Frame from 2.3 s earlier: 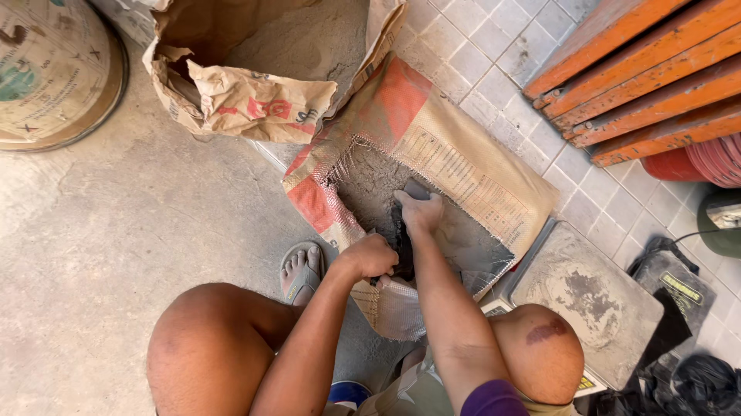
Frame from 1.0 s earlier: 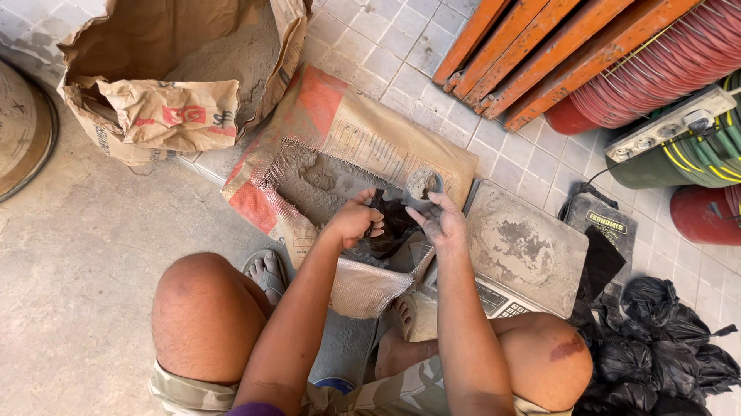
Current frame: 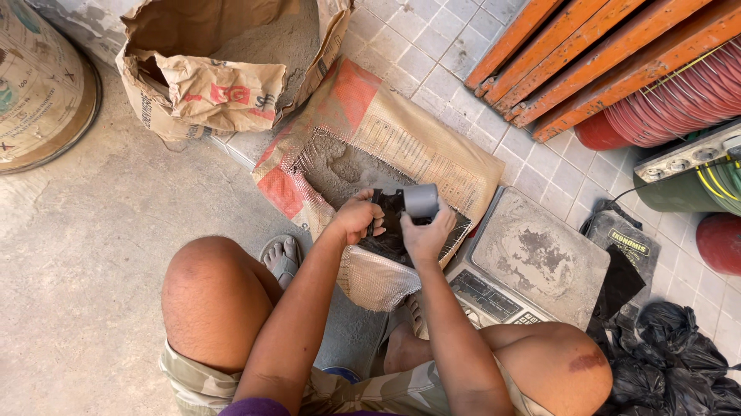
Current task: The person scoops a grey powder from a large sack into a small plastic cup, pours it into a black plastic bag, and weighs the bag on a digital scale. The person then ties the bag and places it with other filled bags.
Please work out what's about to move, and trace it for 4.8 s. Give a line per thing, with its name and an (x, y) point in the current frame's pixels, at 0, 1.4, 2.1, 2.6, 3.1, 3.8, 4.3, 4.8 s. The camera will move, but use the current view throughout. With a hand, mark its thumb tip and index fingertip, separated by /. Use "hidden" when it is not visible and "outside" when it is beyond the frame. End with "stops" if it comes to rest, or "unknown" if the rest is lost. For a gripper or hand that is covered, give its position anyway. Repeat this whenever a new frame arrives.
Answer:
small grey plastic cup: (420, 201) (334, 183) (400, 204) (391, 212) (421, 207) (375, 189) (339, 182) (359, 179)
open black plastic bag: (388, 229) (371, 221) (380, 236) (367, 238) (381, 233) (363, 228) (353, 237) (376, 236)
left hand: (383, 213)/(378, 196) (359, 223)/(360, 213) (370, 204)/(367, 192) (369, 203)/(360, 192) (372, 232)/(368, 211) (369, 245)/(371, 234) (354, 221)/(356, 219) (364, 222)/(362, 222)
right hand: (406, 219)/(439, 198) (336, 168)/(348, 173) (391, 217)/(415, 195) (392, 229)/(397, 211) (407, 209)/(434, 206) (362, 186)/(394, 188) (336, 164)/(358, 170) (385, 187)/(385, 181)

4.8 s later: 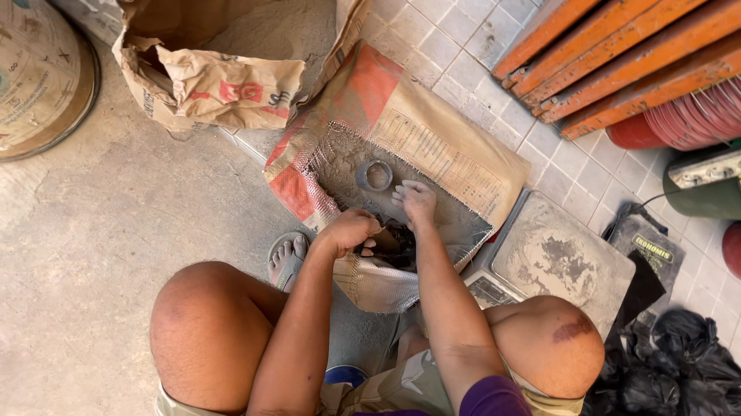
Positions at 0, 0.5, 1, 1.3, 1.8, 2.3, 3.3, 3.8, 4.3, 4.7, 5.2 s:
small grey plastic cup: (374, 176) (374, 176) (374, 176) (374, 176) (374, 176) (353, 182) (381, 156) (367, 162) (387, 181) stops
open black plastic bag: (394, 244) (403, 258) (416, 258) (413, 253) (403, 255) (374, 251) (366, 248) (379, 244) (397, 249) (408, 256) (419, 248)
left hand: (382, 229)/(379, 227) (398, 218)/(395, 217) (405, 237)/(400, 230) (404, 220)/(390, 209) (378, 260)/(375, 264) (366, 263)/(360, 258) (369, 247)/(364, 243) (376, 233)/(371, 245) (383, 246)/(379, 247) (409, 217)/(415, 218) (404, 201)/(395, 197)
right hand: (403, 188)/(403, 181) (426, 245)/(427, 253) (449, 240)/(446, 234) (449, 244)/(447, 237) (408, 204)/(420, 199) (357, 179)/(371, 177) (367, 155)/(397, 157) (365, 151)/(382, 155) (405, 183)/(409, 182) (421, 267)/(429, 270) (479, 236)/(467, 243)

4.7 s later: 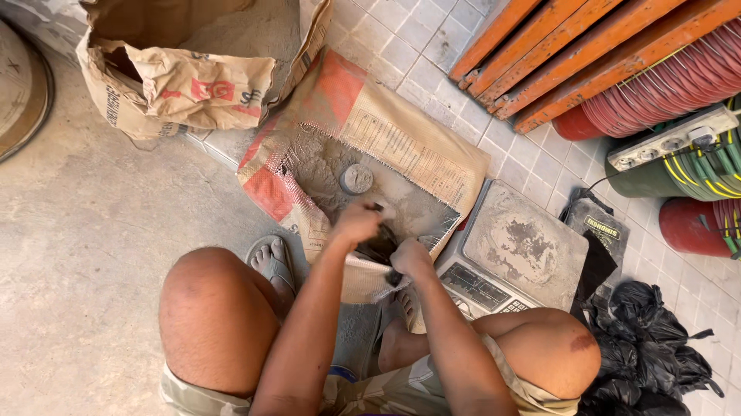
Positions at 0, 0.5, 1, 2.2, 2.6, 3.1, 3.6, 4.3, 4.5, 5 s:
small grey plastic cup: (357, 179) (357, 179) (357, 179) (357, 179) (357, 179) (357, 179) (357, 179) (347, 182) (361, 170) (350, 227)
open black plastic bag: (380, 246) (389, 237) (507, 230) (566, 252) (568, 249) (458, 228) (378, 231) (354, 221) (355, 221) (345, 239)
left hand: (377, 208)/(383, 209) (371, 193)/(362, 191) (517, 190)/(498, 174) (574, 234)/(562, 230) (575, 216)/(571, 223) (458, 179)/(454, 192) (364, 213)/(348, 206) (344, 212)/(337, 203) (342, 216)/(333, 204) (343, 222)/(333, 203)
right hand: (392, 256)/(401, 259) (443, 219)/(432, 227) (567, 221)/(573, 236) (587, 255)/(628, 261) (597, 248)/(596, 249) (506, 211)/(503, 212) (392, 188)/(404, 187) (333, 193)/(352, 166) (346, 185)/(366, 151) (352, 244)/(345, 211)

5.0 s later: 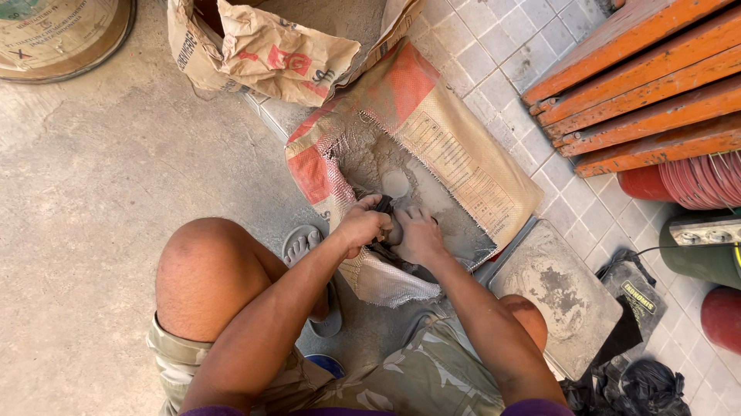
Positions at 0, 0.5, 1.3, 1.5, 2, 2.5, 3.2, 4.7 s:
small grey plastic cup: (393, 228) (404, 224) (427, 196) stops
open black plastic bag: (388, 240) (391, 240) (411, 254) (414, 255) (435, 257) (493, 277) (628, 333) (582, 299)
left hand: (392, 224)/(385, 201) (392, 225)/(385, 201) (398, 234)/(400, 224) (401, 243)/(405, 228) (430, 225)/(427, 217) (510, 252)/(515, 234) (654, 315)/(661, 305) (604, 269)/(591, 266)
right hand: (392, 247)/(394, 212) (408, 247)/(405, 208) (414, 209)/(440, 188) (420, 214)/(445, 199) (457, 257)/(455, 261) (528, 263)/(521, 270) (647, 335)/(653, 340) (625, 290)/(622, 295)

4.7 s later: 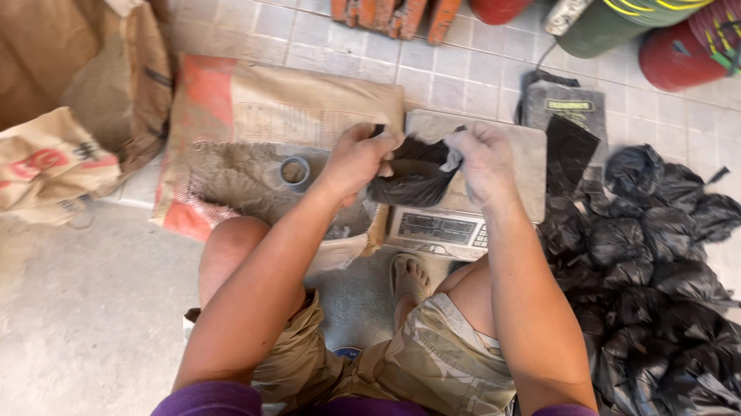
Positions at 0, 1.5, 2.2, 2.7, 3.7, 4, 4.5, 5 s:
small grey plastic cup: (295, 172) (288, 205) (310, 205) (319, 198) (319, 170) stops
open black plastic bag: (413, 173) (275, 236) (285, 235) (278, 235) (289, 232) (313, 225) (352, 215) (493, 162)
left hand: (395, 138)/(395, 141) (236, 199)/(251, 193) (247, 188)/(265, 200) (237, 195)/(252, 205) (266, 206)/(273, 206) (279, 214)/(282, 219) (339, 175)/(332, 172) (487, 123)/(478, 122)
right hand: (447, 138)/(449, 143) (285, 228)/(260, 192) (317, 218)/(282, 200) (321, 216)/(296, 187) (313, 206)/(345, 200) (326, 216)/(336, 214) (395, 184)/(406, 189) (529, 146)/(542, 153)

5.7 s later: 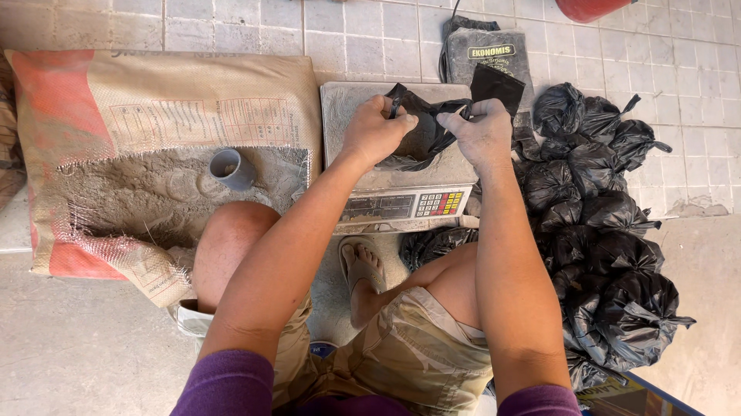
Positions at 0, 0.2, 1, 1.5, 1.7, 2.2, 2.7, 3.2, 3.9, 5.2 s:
small grey plastic cup: (232, 169) (232, 169) (232, 169) (232, 169) (232, 169) (228, 170) (212, 178) (216, 211) hidden (216, 192)
open black plastic bag: (419, 132) (418, 133) (406, 135) (228, 217) (206, 245) (161, 263) (174, 264) (189, 266) (194, 250) (194, 252)
left hand: (407, 117)/(402, 114) (406, 115)/(402, 114) (389, 99)/(383, 110) (191, 173)/(188, 170) (162, 230)/(166, 227) (119, 260)/(137, 252) (105, 236)/(133, 231) (118, 226)/(145, 218) (160, 223)/(188, 221) (137, 209)/(176, 224)
right hand: (442, 117)/(465, 114) (439, 118)/(466, 113) (437, 103)/(438, 111) (255, 185)/(264, 184) (225, 208)/(239, 205) (196, 205)/(226, 162) (206, 197)/(179, 172) (177, 256)/(181, 209) (235, 239)/(231, 230) (191, 240)/(185, 193)

